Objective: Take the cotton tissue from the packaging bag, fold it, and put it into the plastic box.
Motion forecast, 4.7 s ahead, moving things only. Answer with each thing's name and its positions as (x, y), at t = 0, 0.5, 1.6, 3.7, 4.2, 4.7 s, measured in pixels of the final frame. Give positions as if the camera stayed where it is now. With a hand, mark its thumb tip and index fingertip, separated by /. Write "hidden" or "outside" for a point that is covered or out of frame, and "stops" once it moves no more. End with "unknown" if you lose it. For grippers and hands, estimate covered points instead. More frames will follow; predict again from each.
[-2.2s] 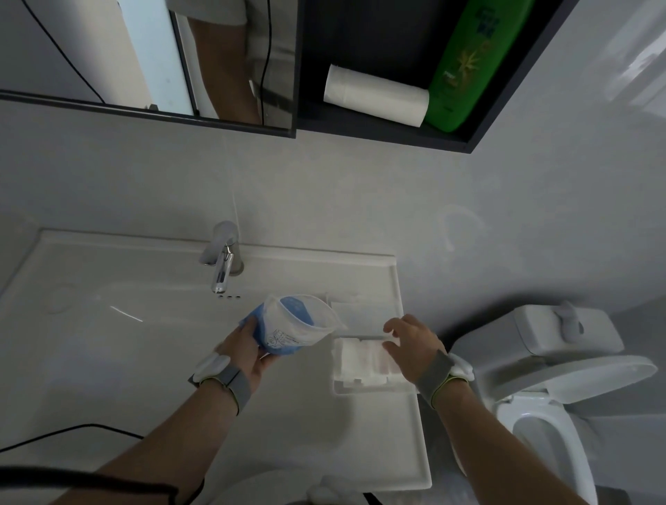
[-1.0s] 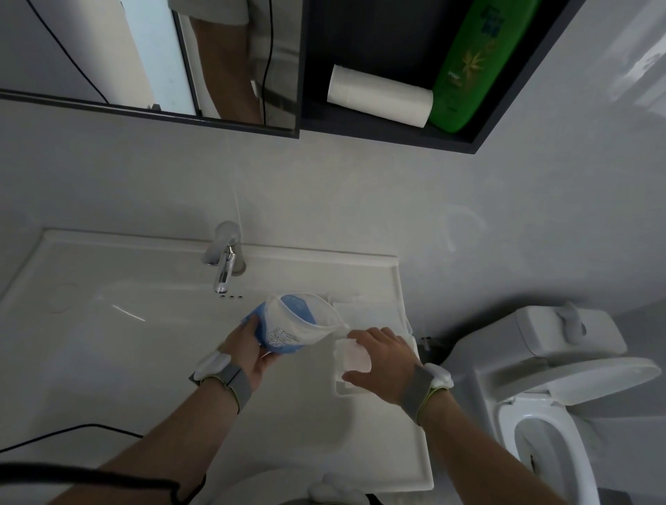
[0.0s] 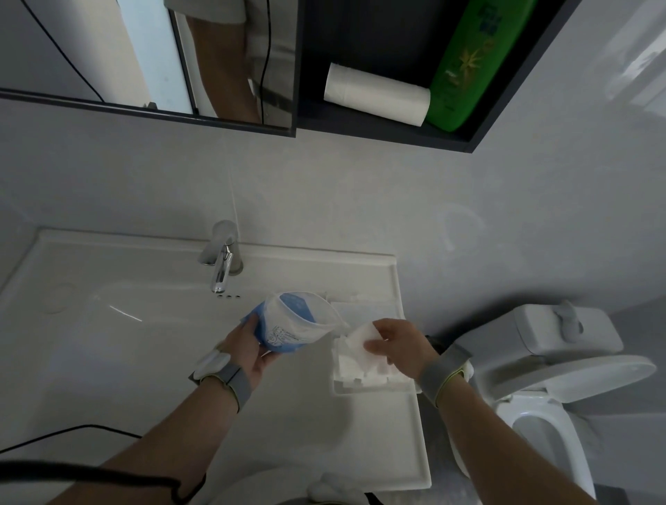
blue and clear packaging bag: (292, 321) (291, 321) (291, 321) (320, 320) (321, 322) (312, 321)
left hand: (259, 314)/(268, 311) (259, 314)/(270, 311) (257, 315)/(266, 313) (291, 299)/(303, 299) (291, 299)/(299, 296) (281, 301)/(288, 299)
right hand: (368, 344)/(366, 335) (352, 353)/(362, 354) (338, 360)/(337, 349) unknown

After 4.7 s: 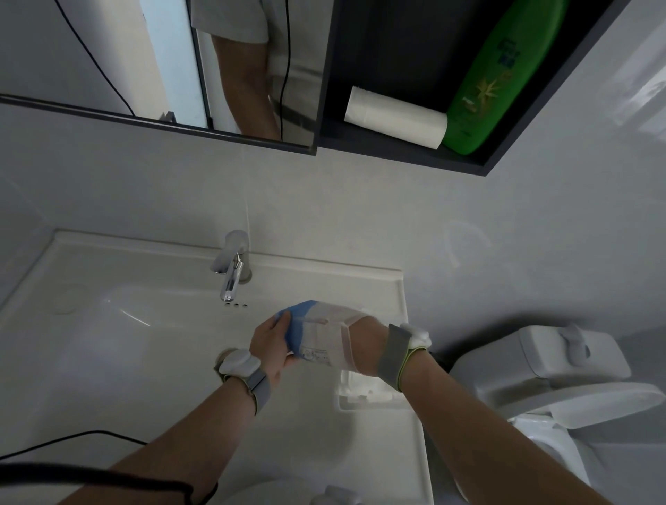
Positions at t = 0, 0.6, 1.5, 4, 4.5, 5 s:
blue and clear packaging bag: (319, 333) (309, 322) (313, 329) (330, 341) (330, 346) (318, 337)
white cotton tissue: hidden (367, 324) (372, 370) hidden hidden hidden
left hand: (290, 312)/(297, 310) (270, 309)/(277, 307) (272, 314)/(280, 311) (298, 310)/(307, 309) (297, 312)/(304, 311) (283, 305)/(296, 309)
right hand: (346, 338)/(346, 336) (389, 316)/(380, 316) (379, 363)/(388, 356) unknown

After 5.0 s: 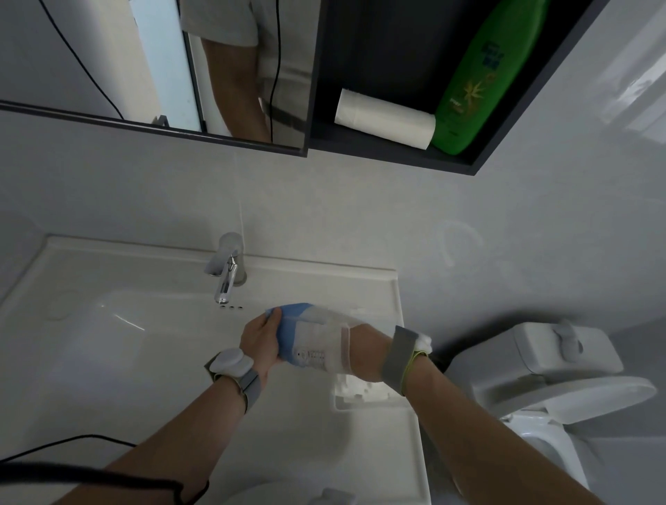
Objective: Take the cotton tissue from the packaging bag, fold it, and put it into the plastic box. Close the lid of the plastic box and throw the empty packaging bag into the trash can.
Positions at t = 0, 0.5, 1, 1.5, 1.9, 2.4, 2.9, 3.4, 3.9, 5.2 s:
blue and clear packaging bag: (313, 337) (305, 326) (306, 331) (313, 322) (315, 325) (326, 305) (293, 324) (297, 338) (295, 365) (295, 365)
plastic box with teal-labeled lid: (370, 387) (370, 387) (370, 387) (370, 387) (370, 387) (370, 387) (370, 387) (370, 387) (390, 375) (492, 431)
left hand: (278, 307)/(290, 310) (256, 307)/(266, 311) (262, 309)/(274, 310) (271, 305)/(284, 307) (265, 306)/(275, 310) (301, 301)/(295, 284) (267, 332)/(262, 344) (287, 330)/(267, 310) (341, 321)/(328, 305) (354, 323)/(359, 305)
right hand: (349, 351)/(350, 352) (383, 353)/(367, 359) (368, 375)/(368, 368) (355, 331)/(366, 341) (369, 317)/(376, 331) (373, 290)/(373, 304) (370, 315)/(367, 307) (358, 338)/(355, 330) (377, 336)/(377, 335) (401, 318)/(398, 316)

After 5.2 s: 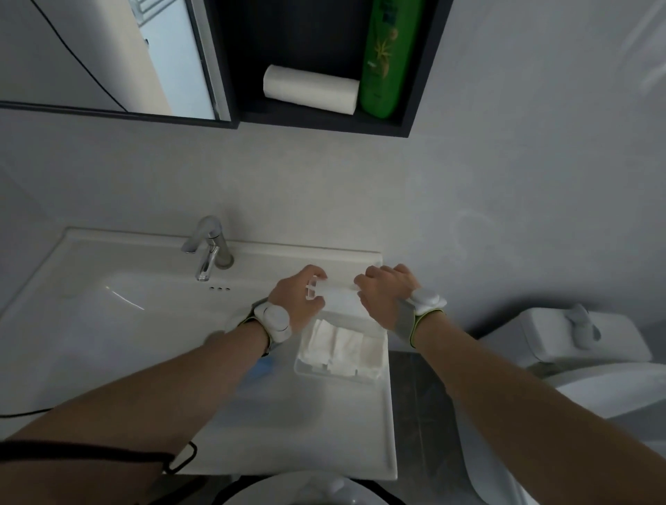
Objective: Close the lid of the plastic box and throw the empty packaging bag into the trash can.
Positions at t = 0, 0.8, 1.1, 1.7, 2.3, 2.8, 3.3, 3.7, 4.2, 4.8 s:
plastic box with teal-labeled lid: (342, 348) (338, 342) (339, 343) (340, 343) (340, 343) (342, 334) (343, 277) (343, 261) stops
left hand: (318, 296)/(324, 279) (330, 367)/(327, 336) (330, 369)/(340, 322) (330, 376)/(341, 317) (332, 376)/(342, 318) (320, 362)/(336, 305) (322, 301)/(335, 255) (323, 283)/(337, 241) (325, 284)/(339, 242) (266, 303)/(265, 285)
right hand: (365, 291)/(364, 289) (351, 377)/(348, 342) (349, 376)/(343, 322) (341, 373)/(343, 320) (341, 374)/(343, 319) (358, 365)/(353, 314) (357, 304)/(354, 266) (359, 284)/(355, 250) (357, 286)/(355, 250) (282, 310)/(278, 289)

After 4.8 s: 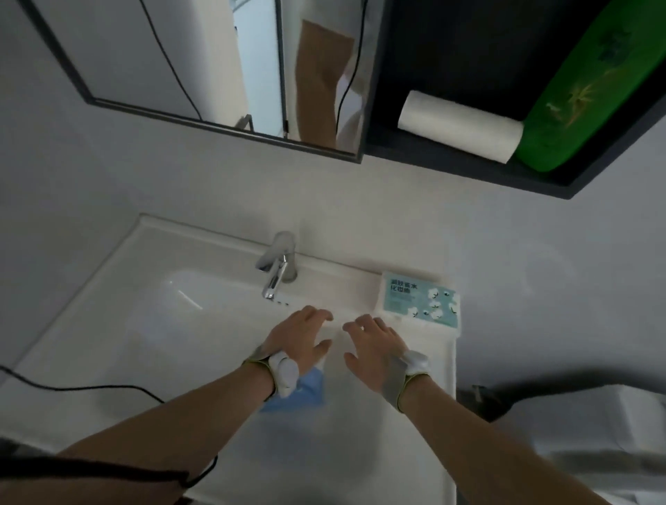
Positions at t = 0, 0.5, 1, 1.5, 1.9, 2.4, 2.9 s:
blue and clear packaging bag: (302, 385) (284, 365) (279, 361) (272, 359) (187, 393) outside outside
left hand: (330, 337)/(331, 315) (285, 373)/(270, 348) (283, 375)/(281, 347) (273, 365)/(276, 341) (197, 386)/(204, 359) outside outside
right hand: (347, 350)/(345, 323) (293, 387)/(312, 354) (287, 385)/(305, 356) (300, 387)/(304, 349) (246, 393)/(240, 349) outside outside

